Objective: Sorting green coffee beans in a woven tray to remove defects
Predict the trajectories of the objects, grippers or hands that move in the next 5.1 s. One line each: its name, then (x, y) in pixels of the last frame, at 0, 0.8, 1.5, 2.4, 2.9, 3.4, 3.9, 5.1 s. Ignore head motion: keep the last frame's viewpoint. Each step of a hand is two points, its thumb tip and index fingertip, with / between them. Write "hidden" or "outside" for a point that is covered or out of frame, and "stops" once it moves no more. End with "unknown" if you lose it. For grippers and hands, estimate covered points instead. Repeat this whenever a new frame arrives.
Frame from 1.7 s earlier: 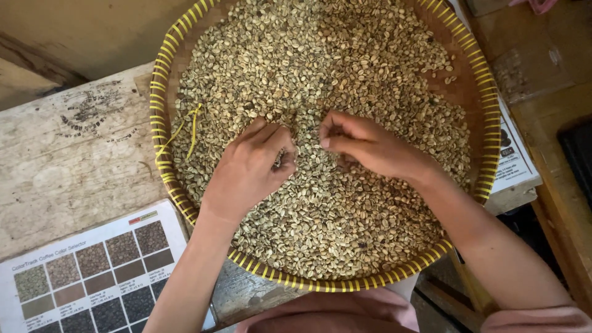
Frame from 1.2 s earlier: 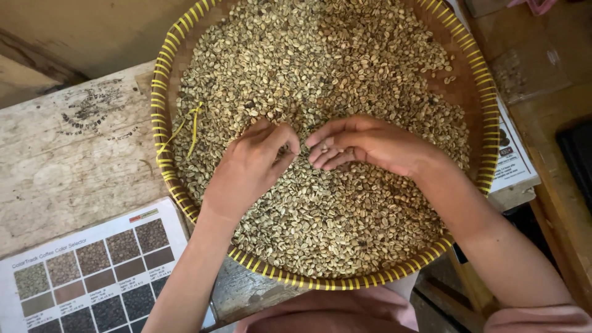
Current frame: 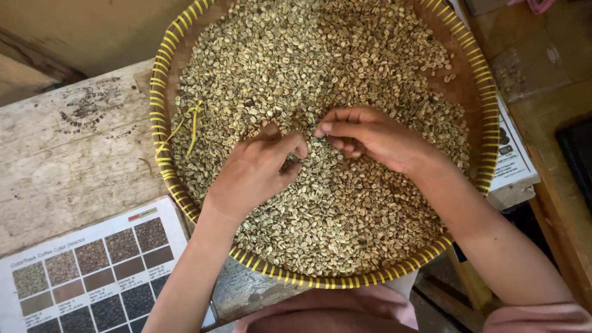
small handful of green coffee beans: hidden (334, 150) (367, 110) hidden hidden hidden hidden hidden
left hand: (293, 166)/(302, 152) (298, 147)/(300, 150) (316, 180)/(318, 149) (297, 156)/(305, 148) (335, 169)/(343, 150) (311, 144)/(326, 140) (323, 153)/(330, 149) (334, 167)/(330, 162)
right hand: (326, 128)/(320, 138) (321, 132)/(305, 142) (361, 91)/(342, 86) (361, 101)/(367, 116) (359, 105)/(368, 117) (377, 132)/(376, 131) (371, 130)/(364, 115) (361, 158)/(349, 148)

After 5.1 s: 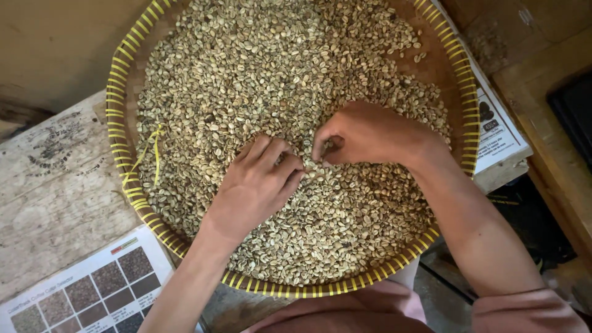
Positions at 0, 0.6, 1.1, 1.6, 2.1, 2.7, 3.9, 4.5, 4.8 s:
left hand: (298, 176)/(295, 170) (305, 179)/(305, 170) (312, 183)/(311, 179) (310, 184)/(309, 177) (309, 183)/(308, 176) (308, 183)/(309, 177) (281, 159)/(280, 154) (289, 165)/(290, 159) (322, 203)/(327, 189)
right hand: (325, 162)/(312, 152) (328, 154)/(321, 143) (353, 180)/(344, 175) (346, 189)/(338, 185) (342, 186)/(333, 179) (346, 192)/(330, 183) (335, 187)/(329, 179) (333, 154)/(321, 148) (325, 143)/(321, 147)

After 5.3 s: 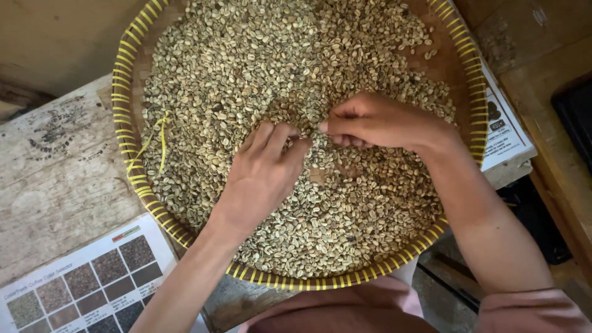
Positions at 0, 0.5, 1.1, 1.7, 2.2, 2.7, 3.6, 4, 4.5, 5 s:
left hand: (289, 154)/(306, 149) (291, 151)/(302, 145) (265, 140)/(277, 132) (279, 145)/(283, 139) (265, 139)/(274, 139) (274, 144)/(289, 131) (260, 148)/(273, 144) (251, 141)/(262, 131) (265, 142)/(281, 133) (270, 138)/(280, 125)
right hand: (333, 130)/(333, 144) (331, 120)/(318, 125) (320, 137)/(308, 118) (316, 136)/(304, 127) (306, 168)/(294, 156) (320, 143)/(307, 130) (326, 116)/(307, 99) (321, 147)/(303, 148) (333, 116)/(314, 103) (343, 96)/(336, 90)

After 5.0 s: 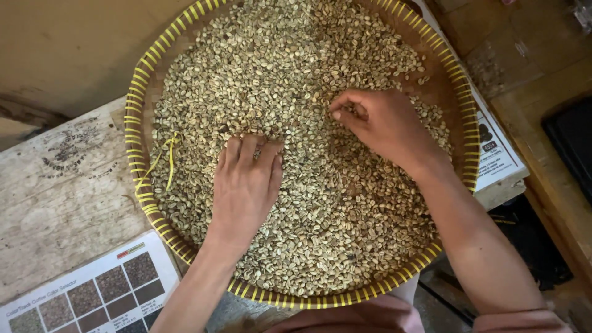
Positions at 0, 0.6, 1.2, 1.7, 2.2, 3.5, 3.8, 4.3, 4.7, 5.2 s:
small handful of green coffee beans: hidden hidden hidden (361, 101) hidden (343, 131) (346, 124) (331, 132) hidden hidden
left hand: (271, 160)/(280, 148) (279, 162)/(286, 150) (277, 164)/(282, 153) (281, 165)/(286, 155) (274, 168)/(277, 157) (247, 157)/(255, 148) (235, 152)/(244, 145) (239, 151)/(242, 141) (273, 176)/(269, 158) (253, 158)/(258, 146)
right hand: (340, 121)/(333, 115) (304, 127)/(288, 117) (314, 110)/(307, 124) (354, 72)/(341, 85) (364, 72)/(379, 103) (321, 106)/(300, 104) (336, 93)/(312, 99) (315, 104)/(289, 111) (323, 114)/(314, 117) (305, 168)/(297, 162)

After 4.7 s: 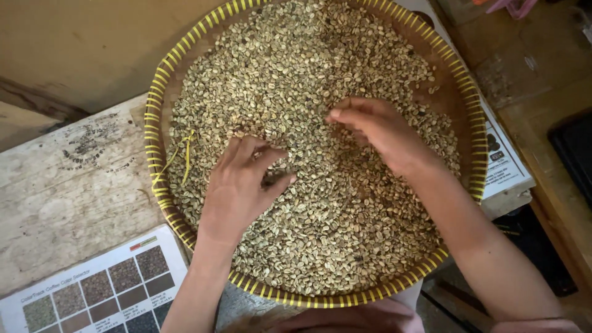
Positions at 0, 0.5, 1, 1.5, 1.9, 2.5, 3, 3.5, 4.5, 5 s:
left hand: (289, 175)/(285, 158) (269, 157)/(275, 146) (274, 159)/(276, 150) (274, 159)/(274, 150) (271, 158)/(275, 151) (270, 165)/(274, 154) (228, 156)/(248, 145) (268, 167)/(272, 163) (283, 180)/(304, 172) (252, 161)/(274, 145)
right hand: (339, 118)/(329, 121) (320, 169)/(311, 163) (327, 189)/(318, 178) (321, 186)/(309, 174) (318, 184)/(307, 179) (294, 183)/(282, 159) (333, 125)/(326, 117) (299, 168)/(288, 166) (322, 131)/(317, 134) (323, 135)/(319, 138)

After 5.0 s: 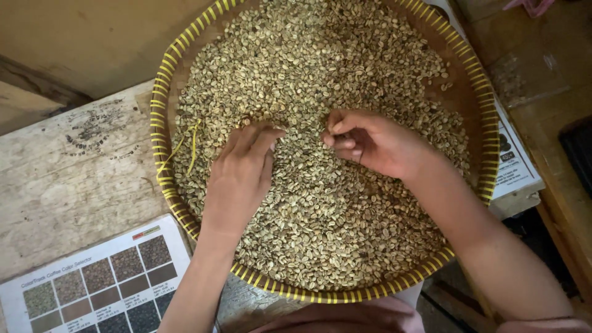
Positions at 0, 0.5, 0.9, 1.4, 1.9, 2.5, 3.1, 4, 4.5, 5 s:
left hand: (262, 151)/(285, 136) (286, 156)/(295, 147) (278, 150)/(291, 146) (246, 149)/(275, 137) (250, 150)/(274, 137) (280, 160)/(277, 148) (267, 156)/(273, 153) (270, 156)/(271, 153) (266, 157)/(268, 152) (265, 160)/(269, 151)
right hand: (335, 128)/(331, 131) (347, 115)/(341, 117) (336, 113)/(313, 109) (311, 171)/(307, 153) (292, 166)/(292, 152) (318, 141)/(319, 136) (287, 195)/(280, 193) (301, 159)/(292, 174) (296, 189)/(287, 183) (289, 196)/(281, 192)

